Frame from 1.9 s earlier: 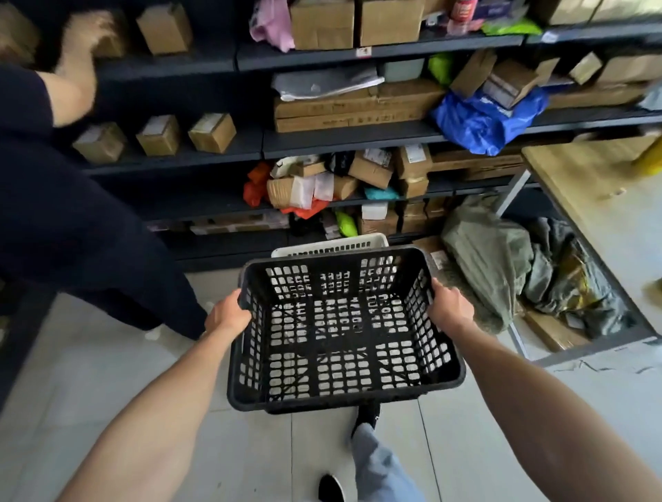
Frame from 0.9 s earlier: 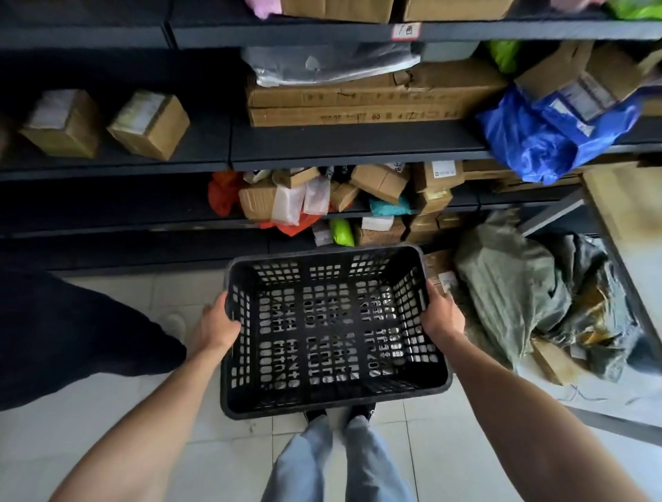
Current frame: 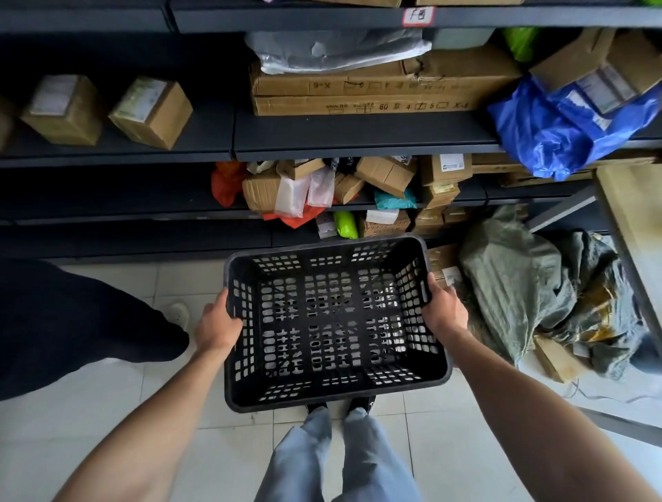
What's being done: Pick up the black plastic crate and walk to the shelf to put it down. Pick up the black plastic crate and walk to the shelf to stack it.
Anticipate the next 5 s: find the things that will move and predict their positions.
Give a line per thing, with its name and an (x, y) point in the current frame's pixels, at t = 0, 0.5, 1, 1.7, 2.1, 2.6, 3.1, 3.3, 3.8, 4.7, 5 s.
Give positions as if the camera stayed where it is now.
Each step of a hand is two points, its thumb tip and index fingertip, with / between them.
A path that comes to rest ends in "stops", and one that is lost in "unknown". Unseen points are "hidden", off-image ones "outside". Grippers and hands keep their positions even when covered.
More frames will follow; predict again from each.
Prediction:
left hand: (234, 318)/(226, 287) (236, 317)/(228, 286) (230, 321)/(225, 290) (253, 350)/(229, 320) outside outside outside unknown
right hand: (434, 305)/(432, 272) (437, 308)/(435, 274) (432, 307)/(429, 274) (388, 292)/(386, 258) (265, 385)/(244, 355) outside outside outside unknown

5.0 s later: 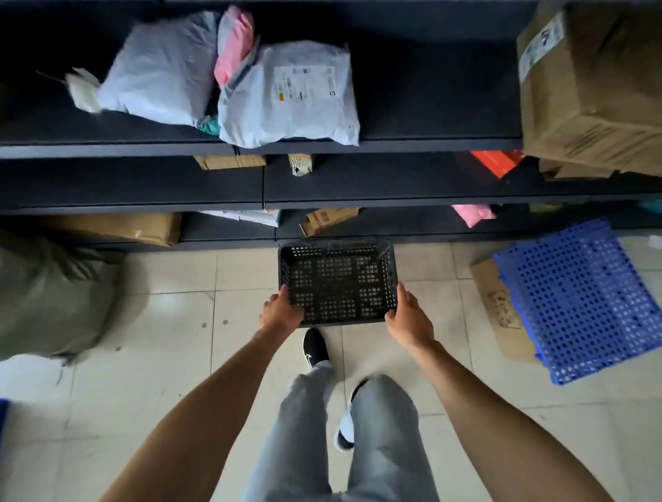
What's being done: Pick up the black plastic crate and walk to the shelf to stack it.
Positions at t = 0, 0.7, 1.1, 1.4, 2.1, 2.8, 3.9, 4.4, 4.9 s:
black plastic crate: (337, 282) (337, 282) (337, 282) (340, 281) (338, 284) (365, 270) outside outside outside
left hand: (298, 309)/(288, 289) (293, 285)/(281, 263) (293, 290)/(279, 273) (289, 288)/(284, 271) (278, 282)/(276, 262) (287, 245)/(290, 211) (579, 481)/(612, 476) outside outside
right hand: (392, 312)/(401, 284) (391, 286)/(396, 269) (388, 284)/(397, 266) (386, 282)/(392, 264) (396, 278)/(398, 254) (461, 280)/(477, 251) outside outside outside

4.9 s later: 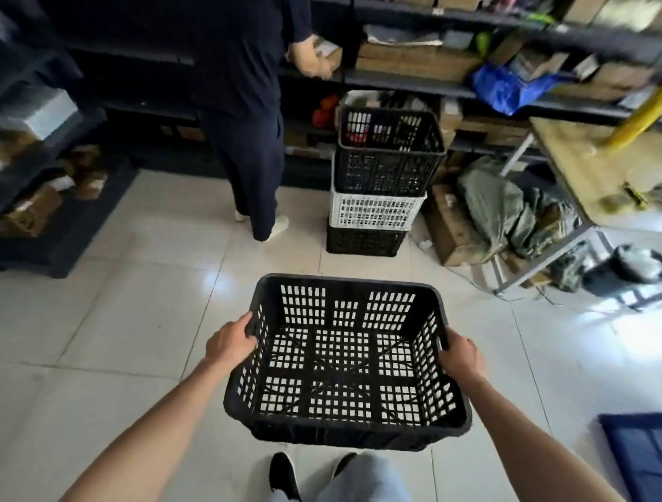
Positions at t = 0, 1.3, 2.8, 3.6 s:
black plastic crate: (348, 360) (413, 96) (403, 71) (404, 76)
left hand: (251, 337)/(250, 309) (341, 52)/(337, 48) (347, 55)/(341, 49) (346, 62)/(341, 53)
right hand: (447, 356)/(443, 329) (495, 75)/(495, 71) (462, 62)/(463, 59) (464, 68)/(464, 65)

